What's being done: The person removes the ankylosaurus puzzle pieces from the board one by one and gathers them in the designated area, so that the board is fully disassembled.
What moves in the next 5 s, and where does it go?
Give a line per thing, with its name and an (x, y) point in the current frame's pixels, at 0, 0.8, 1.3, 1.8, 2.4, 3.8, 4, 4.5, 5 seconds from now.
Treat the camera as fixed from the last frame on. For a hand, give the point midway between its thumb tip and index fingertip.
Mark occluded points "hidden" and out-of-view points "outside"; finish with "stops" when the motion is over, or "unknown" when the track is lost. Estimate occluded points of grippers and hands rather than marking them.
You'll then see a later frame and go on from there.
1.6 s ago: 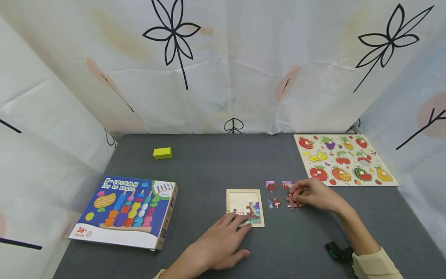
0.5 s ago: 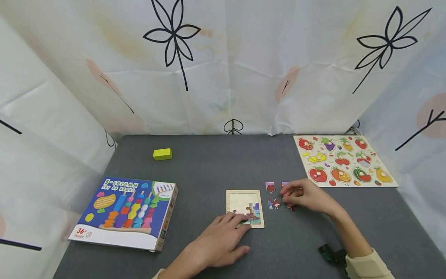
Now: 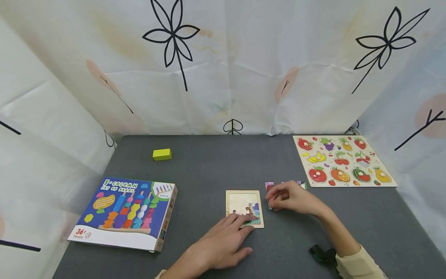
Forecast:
blue and orange edge puzzle piece: (254, 208) (252, 208) (252, 208) (254, 208) (265, 208) (307, 204) stops
right hand: (269, 205) (252, 208) (251, 208) (253, 208) (266, 206) (307, 201) (307, 202) (308, 202) (304, 201)

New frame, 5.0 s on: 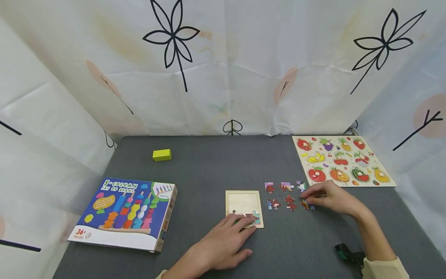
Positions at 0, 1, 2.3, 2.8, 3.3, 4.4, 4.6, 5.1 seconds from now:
green and red corner puzzle piece: (233, 213) (233, 213) (234, 217) (235, 217) (237, 216) (275, 221) stops
left hand: (254, 242) (255, 252) (255, 259) stops
right hand: (303, 201) (271, 209) (237, 214) (234, 215) (238, 212) (275, 216) stops

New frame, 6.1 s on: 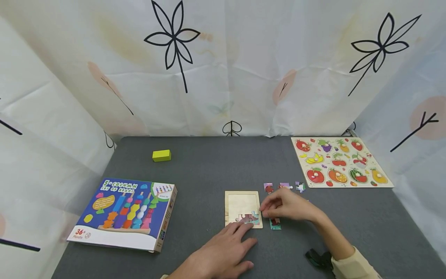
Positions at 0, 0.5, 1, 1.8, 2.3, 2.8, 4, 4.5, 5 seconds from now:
red and green edge puzzle piece: (245, 219) (245, 219) (244, 220) (244, 219) (255, 217) (276, 217) (294, 224) stops
right hand: (262, 216) (247, 216) (241, 218) (243, 219) (256, 215) (278, 215) (294, 220) (287, 218) (270, 218)

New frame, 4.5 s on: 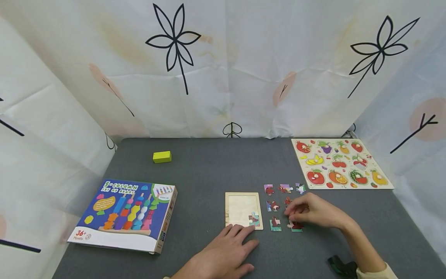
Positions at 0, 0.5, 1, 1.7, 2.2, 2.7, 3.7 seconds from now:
teal corner puzzle piece: (254, 220) (254, 220) (255, 220) (255, 221) (256, 220) (274, 220) (312, 222)
right hand: (287, 219) (271, 219) (258, 217) (255, 217) (257, 216) (277, 216) (314, 219)

